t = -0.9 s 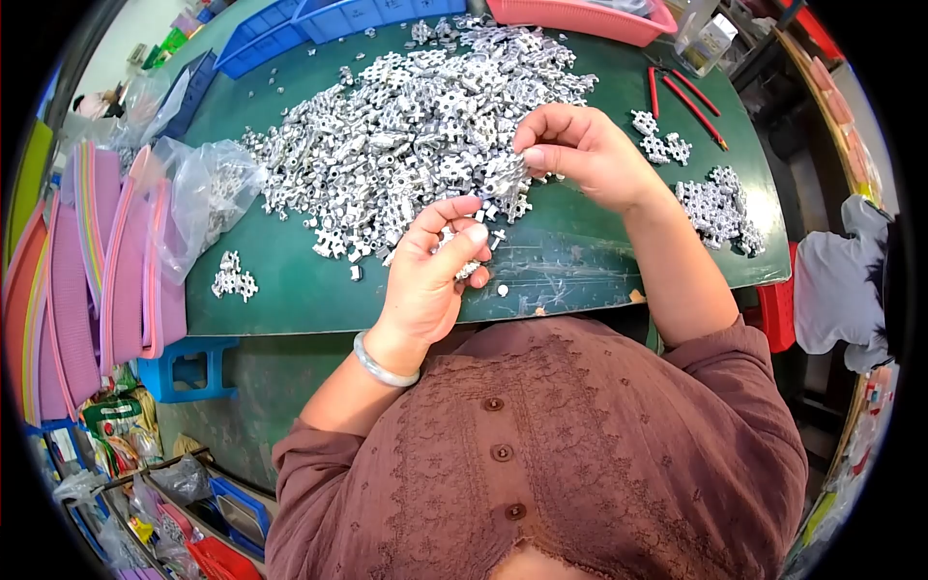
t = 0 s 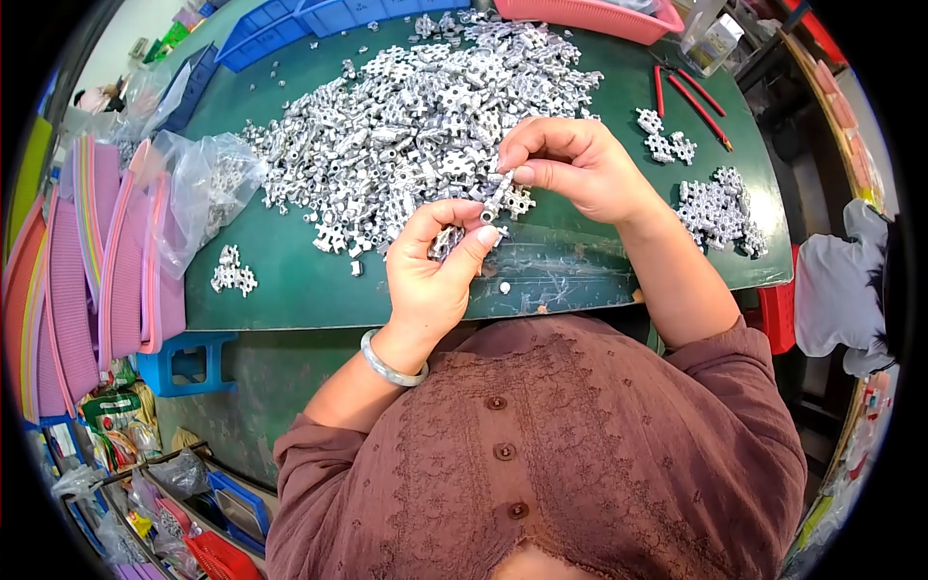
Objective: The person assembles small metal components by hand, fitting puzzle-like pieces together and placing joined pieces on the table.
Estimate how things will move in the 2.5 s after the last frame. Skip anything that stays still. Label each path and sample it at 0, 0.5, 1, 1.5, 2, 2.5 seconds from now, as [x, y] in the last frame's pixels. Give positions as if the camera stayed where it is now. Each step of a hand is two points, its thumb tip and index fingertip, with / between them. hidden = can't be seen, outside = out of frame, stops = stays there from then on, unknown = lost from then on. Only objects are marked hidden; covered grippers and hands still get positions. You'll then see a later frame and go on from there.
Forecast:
bunch of silver puzzle-shaped metal pieces: [448, 244] [446, 241] [467, 257] [480, 264] [488, 263] [493, 266]
left hand: [488, 234]/[474, 210] [480, 226]/[472, 210] [473, 218]/[478, 206] [480, 215]/[501, 225] [471, 201]/[521, 221] [478, 205]/[525, 227]
right hand: [520, 174]/[513, 169] [519, 180]/[512, 172] [517, 179]/[510, 174] [514, 165]/[515, 176] [522, 153]/[530, 177] [527, 148]/[530, 175]

